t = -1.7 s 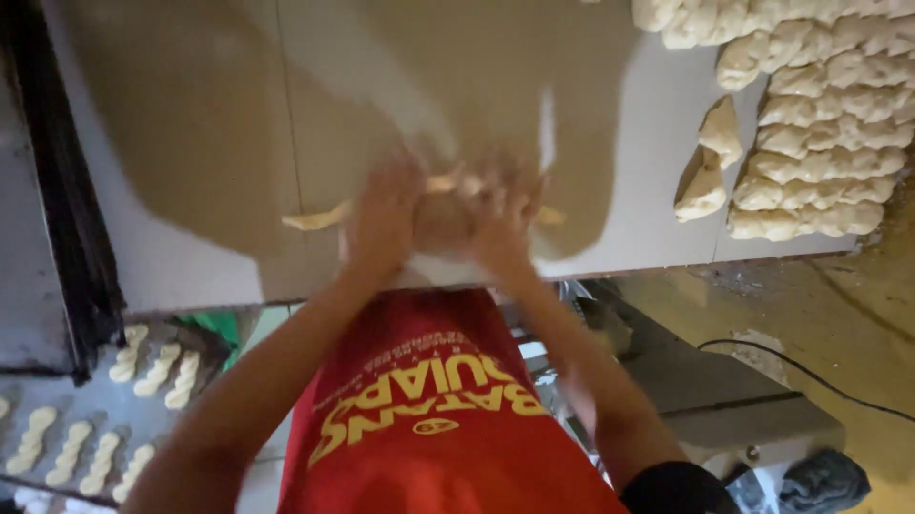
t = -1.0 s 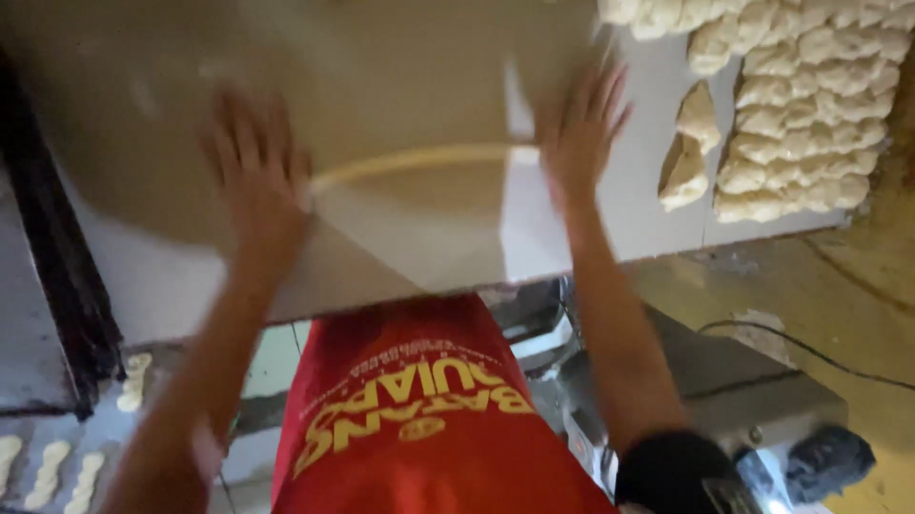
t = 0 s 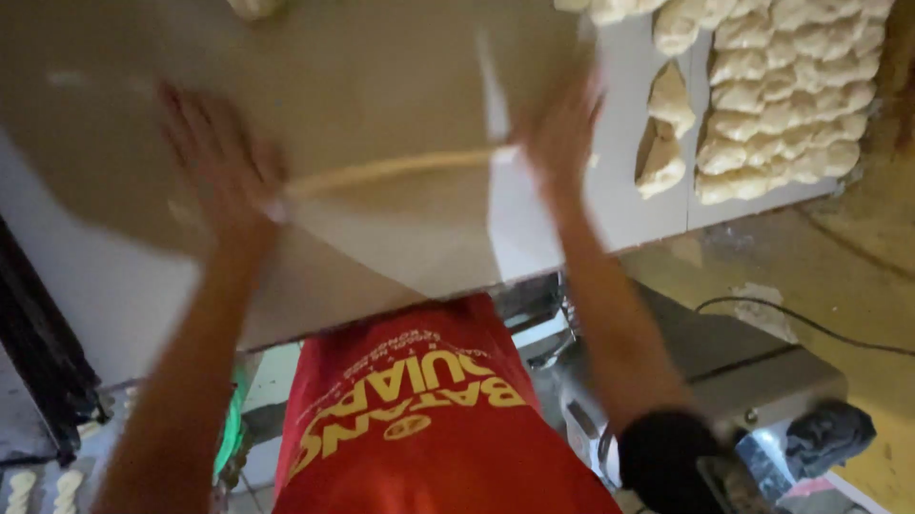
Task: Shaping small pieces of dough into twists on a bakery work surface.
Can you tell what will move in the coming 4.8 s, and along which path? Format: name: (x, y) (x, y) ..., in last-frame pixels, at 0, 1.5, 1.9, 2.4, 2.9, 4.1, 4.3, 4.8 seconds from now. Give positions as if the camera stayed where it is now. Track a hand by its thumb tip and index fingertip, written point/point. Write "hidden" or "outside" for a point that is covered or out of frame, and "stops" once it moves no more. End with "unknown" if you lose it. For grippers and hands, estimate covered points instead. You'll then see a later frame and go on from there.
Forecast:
dough piece: (393, 167) (423, 240) (427, 210) (468, 227) (570, 237) (377, 204) (366, 189) (384, 123)
left hand: (266, 152)/(210, 107) (275, 233)/(213, 199) (231, 255)/(168, 224) (469, 250)/(464, 223) (451, 270)/(452, 234) (335, 212)/(315, 210) (335, 169)/(312, 164) (308, 3)/outside
right hand: (516, 112)/(580, 79) (530, 207)/(602, 193) (575, 200)/(641, 181) (593, 215)/(609, 205) (688, 257)/(693, 250) (429, 221)/(424, 191) (364, 233)/(357, 163) (405, 180)/(411, 115)

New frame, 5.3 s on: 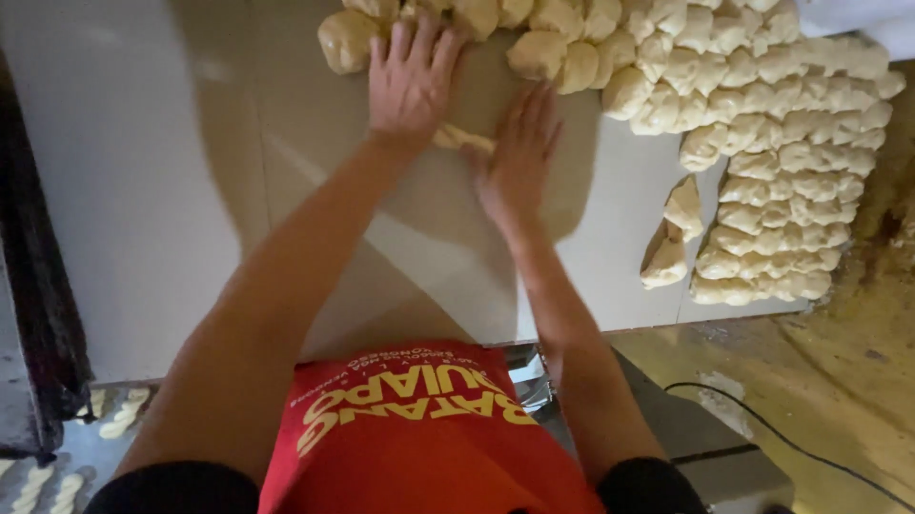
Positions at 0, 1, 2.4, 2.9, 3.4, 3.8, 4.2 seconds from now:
dough piece: (460, 138) (468, 133) (23, 216) outside stops
dough piece: (665, 263) (665, 263) (665, 263) (665, 263) (626, 256) (436, 299) (421, 266)
left hand: (461, 53)/(449, 42) (521, 140)/(512, 146) outside outside outside (259, 356)/(260, 325) (477, 289)/(478, 237)
right hand: (474, 152)/(524, 96) (530, 181)/(516, 158) outside/(37, 273) (363, 238)/(379, 216) (621, 294)/(632, 296) (380, 322)/(429, 269) (406, 291)/(435, 228)

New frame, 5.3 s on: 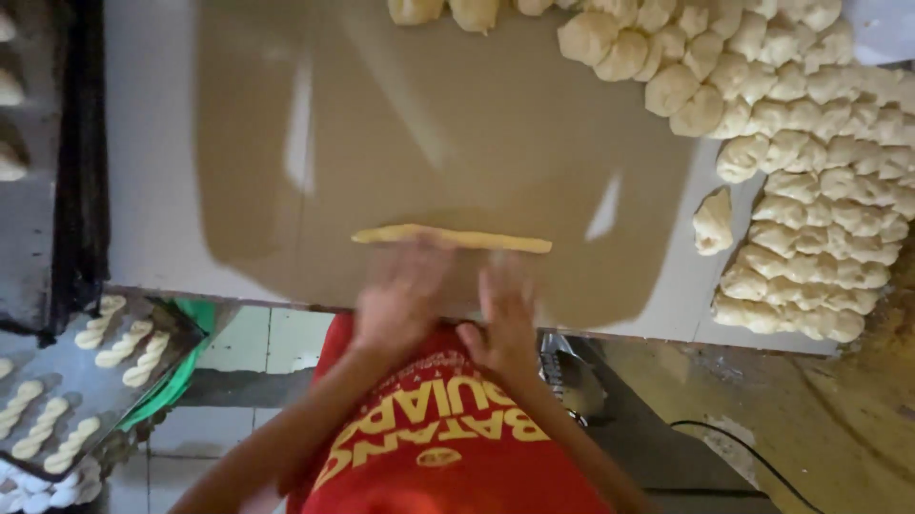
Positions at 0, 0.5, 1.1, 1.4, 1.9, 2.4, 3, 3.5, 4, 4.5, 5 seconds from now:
dough piece: (452, 237) (445, 213) (436, 169) (443, 219) (461, 209) (436, 261) (433, 257) (459, 255) (470, 179) (471, 272) (481, 280)
left hand: (439, 293)/(453, 248) (384, 220)/(382, 173) (385, 168)/(379, 126) (422, 169)/(424, 87) (413, 133)/(401, 82) (368, 239)/(363, 225) (327, 248)/(318, 260) (337, 99)/(346, 40) (434, 182)/(432, 141) (463, 254)/(461, 218) (421, 292)/(403, 244)
right hand: (455, 328)/(480, 268) (504, 255)/(530, 213) (444, 203)/(483, 159) (522, 196)/(529, 167) (559, 172)/(624, 135) (412, 292)/(416, 251) (365, 235)/(355, 232) (390, 300)/(391, 261) (455, 203)/(485, 156) (456, 296)/(497, 251) (509, 308)/(555, 259)

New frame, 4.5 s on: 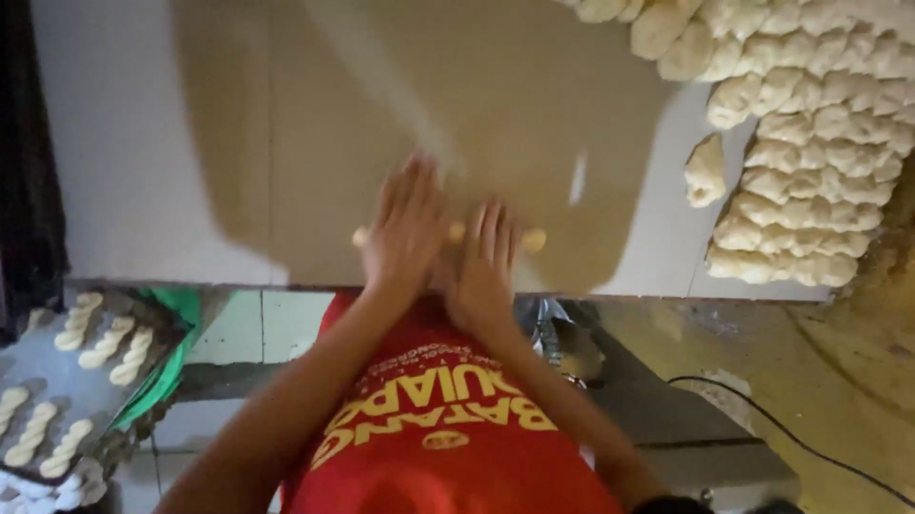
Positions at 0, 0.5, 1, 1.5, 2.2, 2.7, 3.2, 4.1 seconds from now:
dough piece: (452, 233) (463, 240) (462, 232) (455, 189) (437, 218) (427, 107) (422, 179) (443, 227)
left hand: (442, 214)/(436, 175) (401, 256)/(377, 206) (376, 245)/(369, 216) (406, 207)/(373, 169) (388, 244)/(380, 206) (358, 82)/(312, 29) (300, 170)/(272, 115) (342, 209)/(316, 167)
right hand: (438, 259)/(478, 207) (495, 268)/(539, 213) (514, 290)/(551, 242) (514, 209)/(526, 169) (442, 299)/(461, 235) (433, 115)/(488, 48) (516, 224)/(557, 181) (523, 258)/(561, 212)

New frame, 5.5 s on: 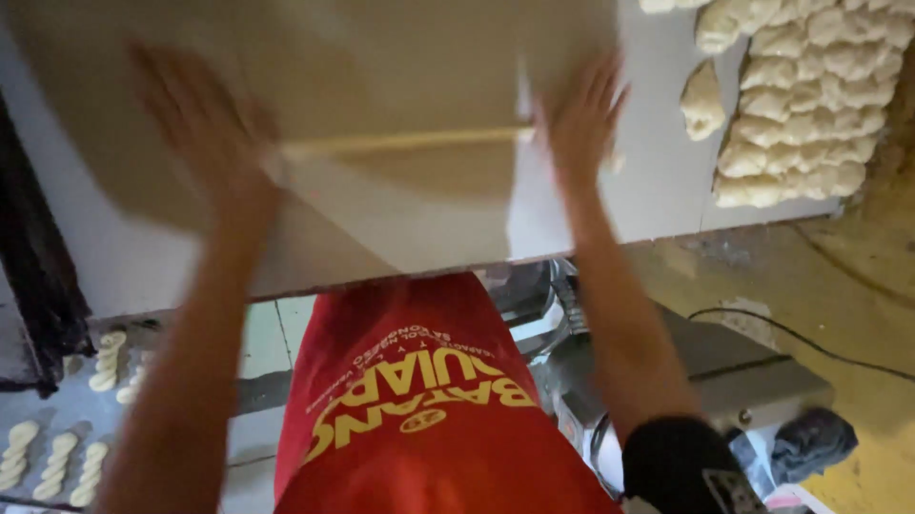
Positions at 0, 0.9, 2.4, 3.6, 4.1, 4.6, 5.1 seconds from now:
dough piece: (407, 140) (422, 202) (448, 175) (446, 169) (421, 146) (465, 95) (496, 50)
left hand: (243, 95)/(183, 53) (380, 241)/(387, 195) (305, 217)/(235, 189) (386, 164)/(367, 167) (404, 121)/(381, 116) (466, 1)/outside outside
right hand: (536, 90)/(601, 55) (401, 283)/(413, 214) (609, 177)/(676, 143) (534, 161)/(545, 158) (384, 191)/(436, 126) (452, 126)/(487, 82) (492, 68)/(545, 22)

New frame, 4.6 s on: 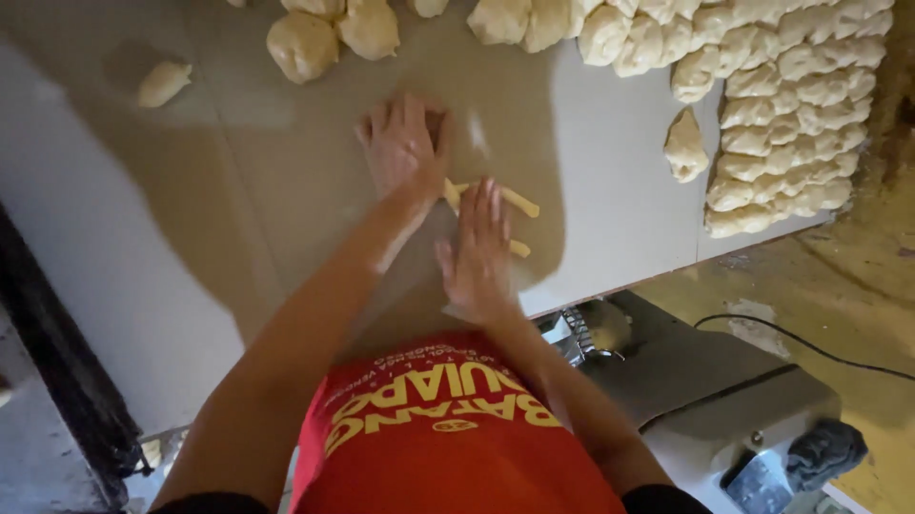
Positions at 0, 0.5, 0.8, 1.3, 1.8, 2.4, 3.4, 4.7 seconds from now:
dough piece: (457, 196) (482, 150) (511, 128) (521, 127) (510, 121) (520, 131) outside hidden
left hand: (448, 111)/(428, 111) (479, 72)/(468, 69) (548, 69)/(542, 65) (562, 143)/(562, 141) (539, 123)/(550, 125) (472, 132)/(473, 98) outside unknown
right hand: (449, 230)/(476, 180) (479, 166)/(524, 119) (594, 122)/(622, 96) (588, 141)/(594, 147) (557, 162)/(540, 141) (581, 131)/(576, 123) outside (279, 173)/(307, 144)

